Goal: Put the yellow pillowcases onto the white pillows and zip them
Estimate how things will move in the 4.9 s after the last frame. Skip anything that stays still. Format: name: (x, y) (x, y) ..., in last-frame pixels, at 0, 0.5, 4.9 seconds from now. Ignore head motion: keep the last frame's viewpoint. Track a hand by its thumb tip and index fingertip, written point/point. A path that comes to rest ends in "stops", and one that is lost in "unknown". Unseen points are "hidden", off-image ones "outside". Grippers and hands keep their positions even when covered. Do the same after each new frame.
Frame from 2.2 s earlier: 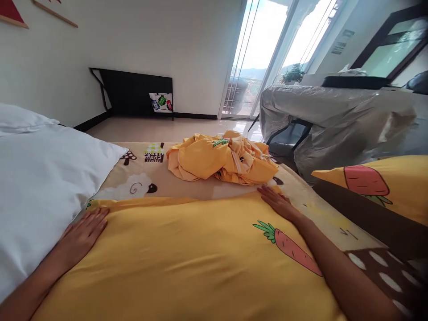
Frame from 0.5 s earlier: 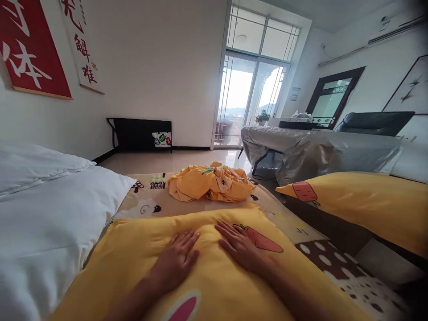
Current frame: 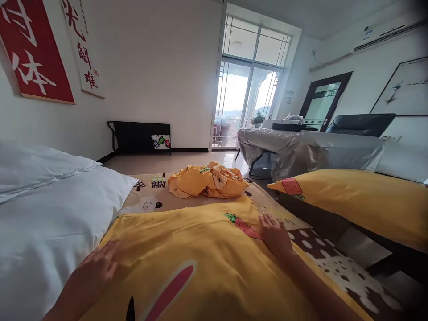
left hand: (119, 258)/(128, 239) (158, 260)/(165, 244) unknown
right hand: (260, 227)/(255, 217) (250, 232)/(248, 223) unknown

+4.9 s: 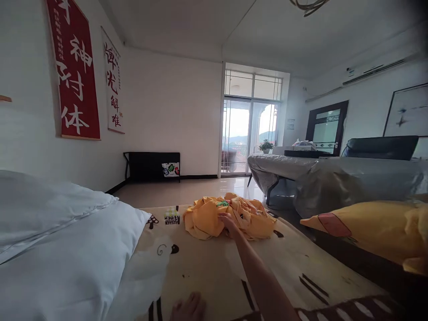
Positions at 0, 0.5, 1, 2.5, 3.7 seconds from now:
yellow carrot-print pillowcase: hidden (203, 219) (205, 305) (172, 296) outside

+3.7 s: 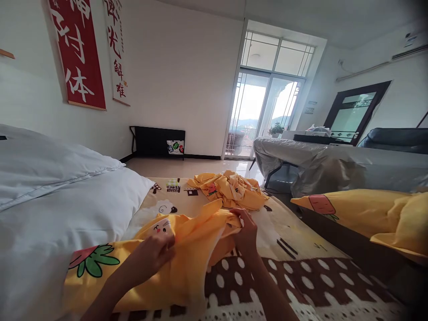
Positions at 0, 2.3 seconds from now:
yellow carrot-print pillowcase: (171, 259) (146, 270)
left hand: (174, 253)/(173, 253) (122, 228)/(135, 217)
right hand: (228, 220)/(228, 214) (203, 234)/(210, 242)

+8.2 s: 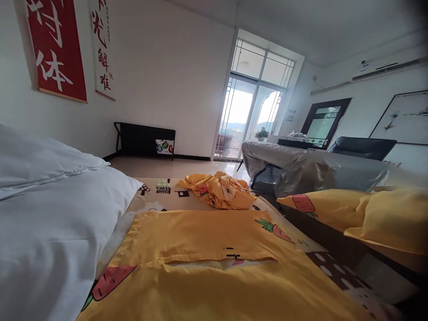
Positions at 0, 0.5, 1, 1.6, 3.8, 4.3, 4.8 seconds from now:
yellow carrot-print pillowcase: (211, 267) (211, 267) (211, 267) (216, 272) (210, 284) stops

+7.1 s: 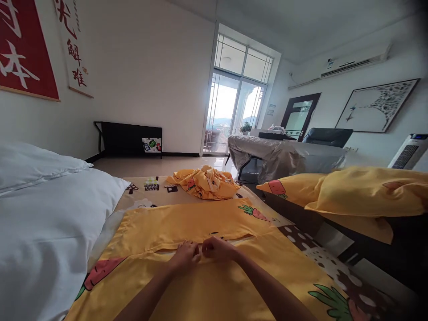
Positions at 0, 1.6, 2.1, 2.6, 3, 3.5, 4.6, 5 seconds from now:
left hand: (198, 253)/(198, 254) (173, 310)/(180, 279) (187, 275)/(197, 259) (126, 300)/(127, 307) (174, 292)/(181, 269) unknown
right hand: (207, 253)/(205, 255) (261, 262)/(258, 247) (212, 262)/(207, 245) (278, 258)/(270, 245) (241, 284)/(235, 262) (237, 251)/(227, 235) (235, 203)/(234, 202) (201, 212)/(199, 211)

